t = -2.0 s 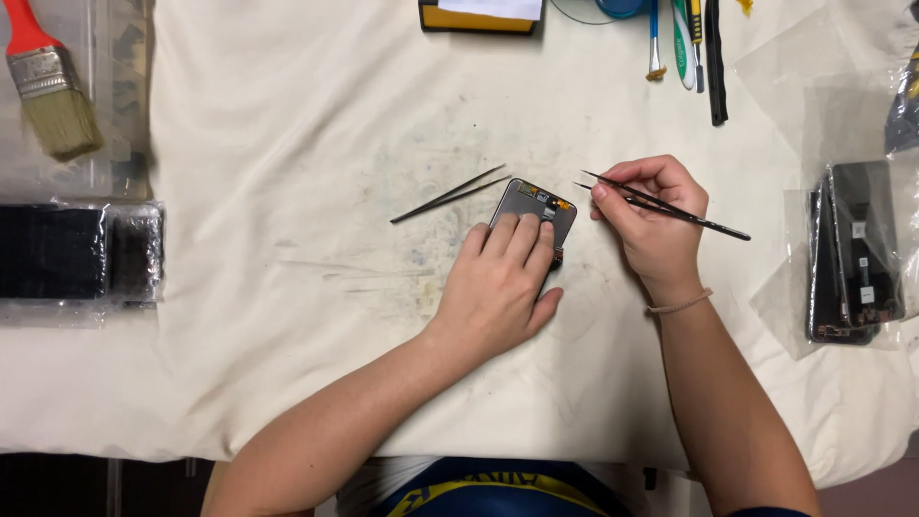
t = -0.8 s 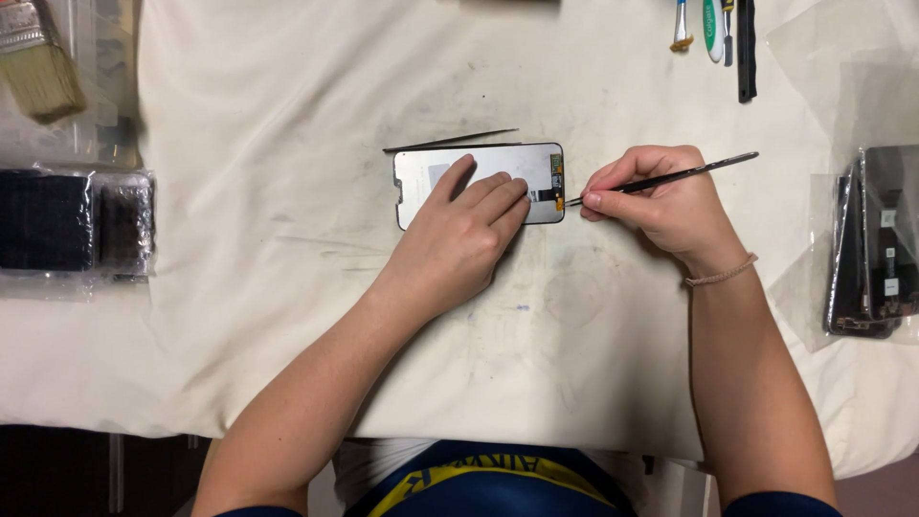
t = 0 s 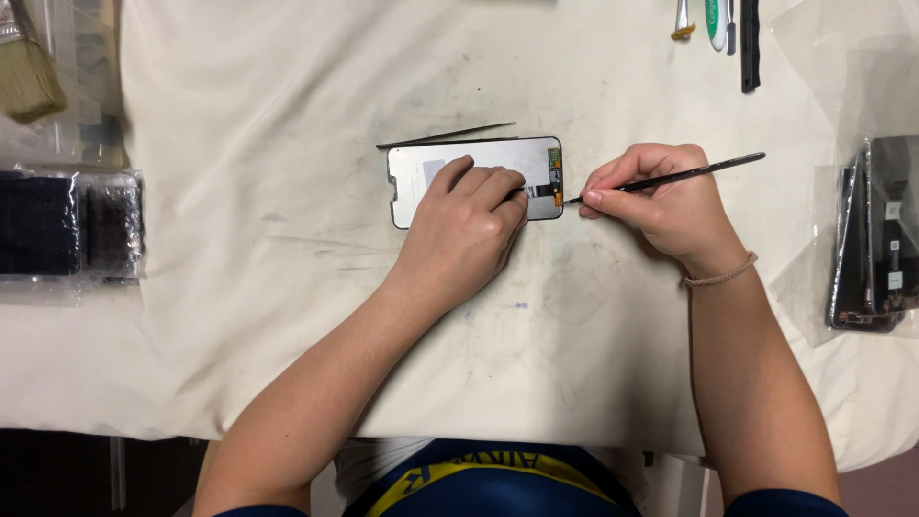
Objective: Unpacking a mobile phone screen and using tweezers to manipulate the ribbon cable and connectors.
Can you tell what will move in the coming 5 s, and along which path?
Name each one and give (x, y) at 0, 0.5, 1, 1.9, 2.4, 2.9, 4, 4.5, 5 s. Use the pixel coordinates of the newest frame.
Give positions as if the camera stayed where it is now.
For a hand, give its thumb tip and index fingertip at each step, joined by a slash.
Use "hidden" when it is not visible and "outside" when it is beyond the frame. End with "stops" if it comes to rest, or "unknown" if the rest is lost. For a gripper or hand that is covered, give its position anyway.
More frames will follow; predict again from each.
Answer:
left hand: (519, 207)/(519, 199) (519, 206)/(518, 201) (521, 208)/(519, 201) (518, 210)/(521, 198) (536, 211)/(560, 196) (535, 236)/(563, 205) (533, 288)/(557, 210) stops
right hand: (585, 200)/(597, 193) (588, 205)/(600, 199) (588, 198)/(603, 194) (585, 204)/(598, 199) (597, 209)/(610, 203) (602, 209)/(620, 199) (581, 200)/(593, 195) stops

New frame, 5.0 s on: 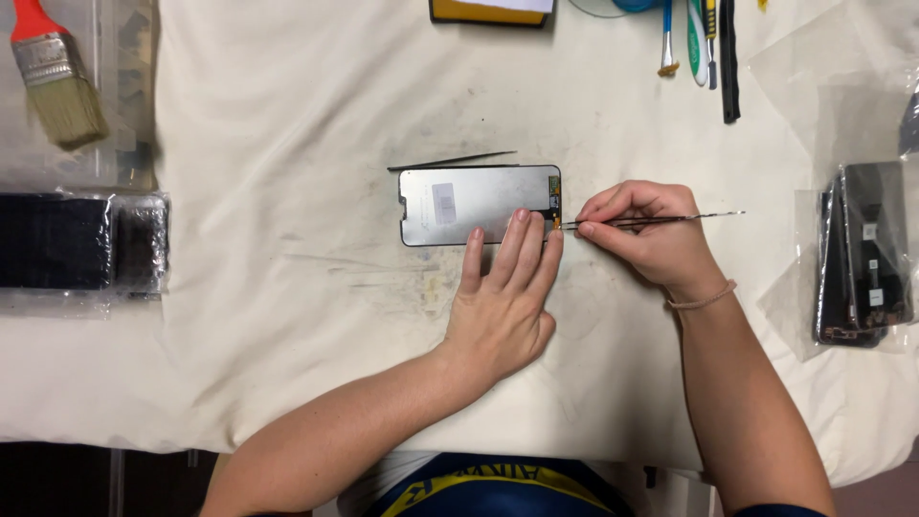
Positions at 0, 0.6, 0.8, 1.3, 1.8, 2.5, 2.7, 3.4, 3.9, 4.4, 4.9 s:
black straight tweezers: (655, 220) (650, 224) (651, 225) (652, 226) (652, 220) (653, 222) (654, 222) (655, 220) (655, 221) (655, 224) (680, 217)
right hand: (580, 228)/(590, 223) (582, 233)/(592, 226) (582, 232)/(592, 225) (582, 235)/(593, 228) (583, 229)/(594, 224) (585, 230)/(596, 223) (585, 231)/(597, 224) (586, 231)/(595, 224) (586, 231)/(595, 224) (586, 232)/(596, 225) (602, 214)/(620, 208)

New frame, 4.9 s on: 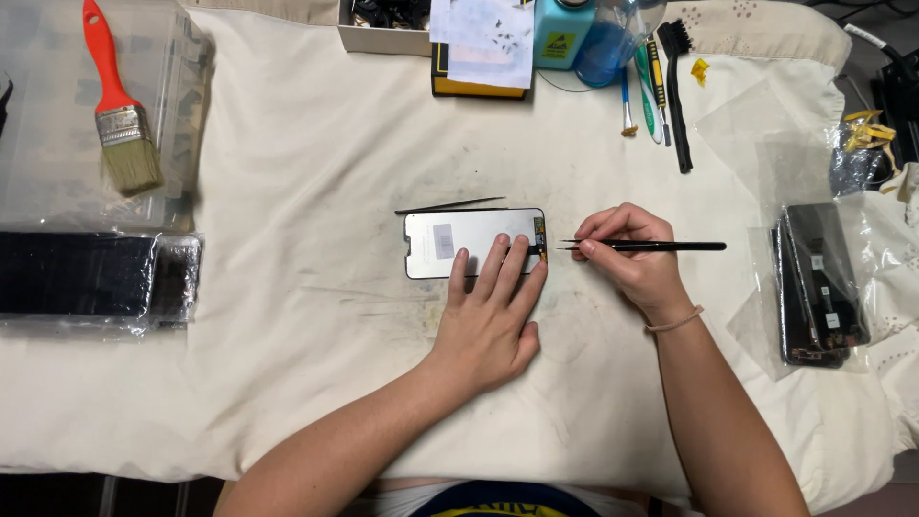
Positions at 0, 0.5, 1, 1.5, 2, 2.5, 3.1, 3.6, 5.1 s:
black straight tweezers: (643, 246) (668, 235) (607, 235) (622, 269) (608, 267) (609, 266) (612, 276) (607, 283) (661, 235)
left hand: (528, 327)/(541, 265) (531, 312)/(543, 266) (525, 304)/(538, 262) (521, 299)/(535, 264) (517, 289)/(534, 265) (516, 286)/(534, 265) (518, 287)/(536, 264) (522, 288)/(542, 263) (422, 224)/(422, 208)
right hand: (578, 245)/(593, 240) (618, 218)/(612, 209) (603, 232)/(582, 204) (574, 263)/(562, 258) (558, 267)/(553, 266) (561, 262)/(554, 262) (569, 260)/(563, 256) (563, 265)/(557, 260) unknown

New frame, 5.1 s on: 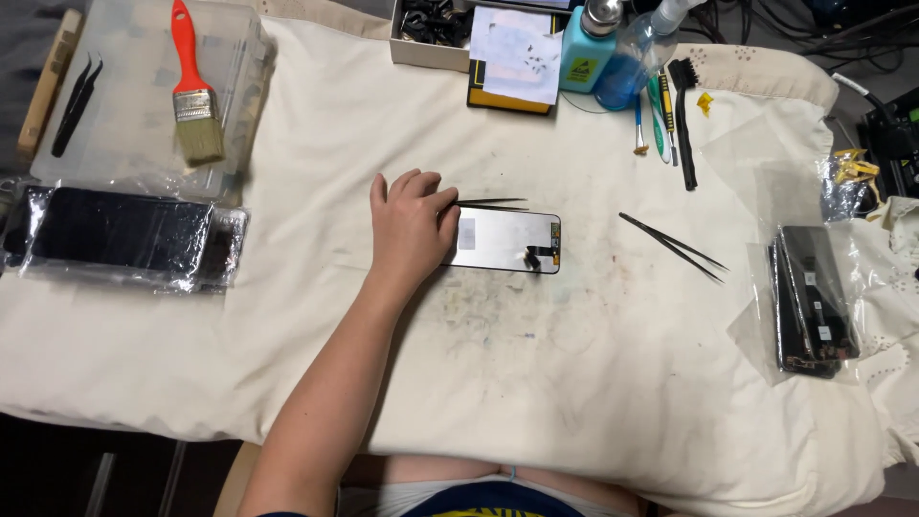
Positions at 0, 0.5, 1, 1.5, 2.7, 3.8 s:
phone screen with ribbon cable: (495, 238) (495, 238) (495, 238) (495, 238) (526, 270) (540, 265)
black straight tweezers: (474, 203) (489, 183) (482, 151) (564, 235) (628, 255) (628, 255)
small blue-handled brush: (639, 119) (639, 119) (639, 119) (639, 119) (657, 141) outside
left hand: (454, 210)/(455, 196) (463, 197)/(464, 193) (460, 190)/(452, 203) (530, 265)/(531, 260) (492, 323)/(520, 225) (537, 328)/(541, 234)

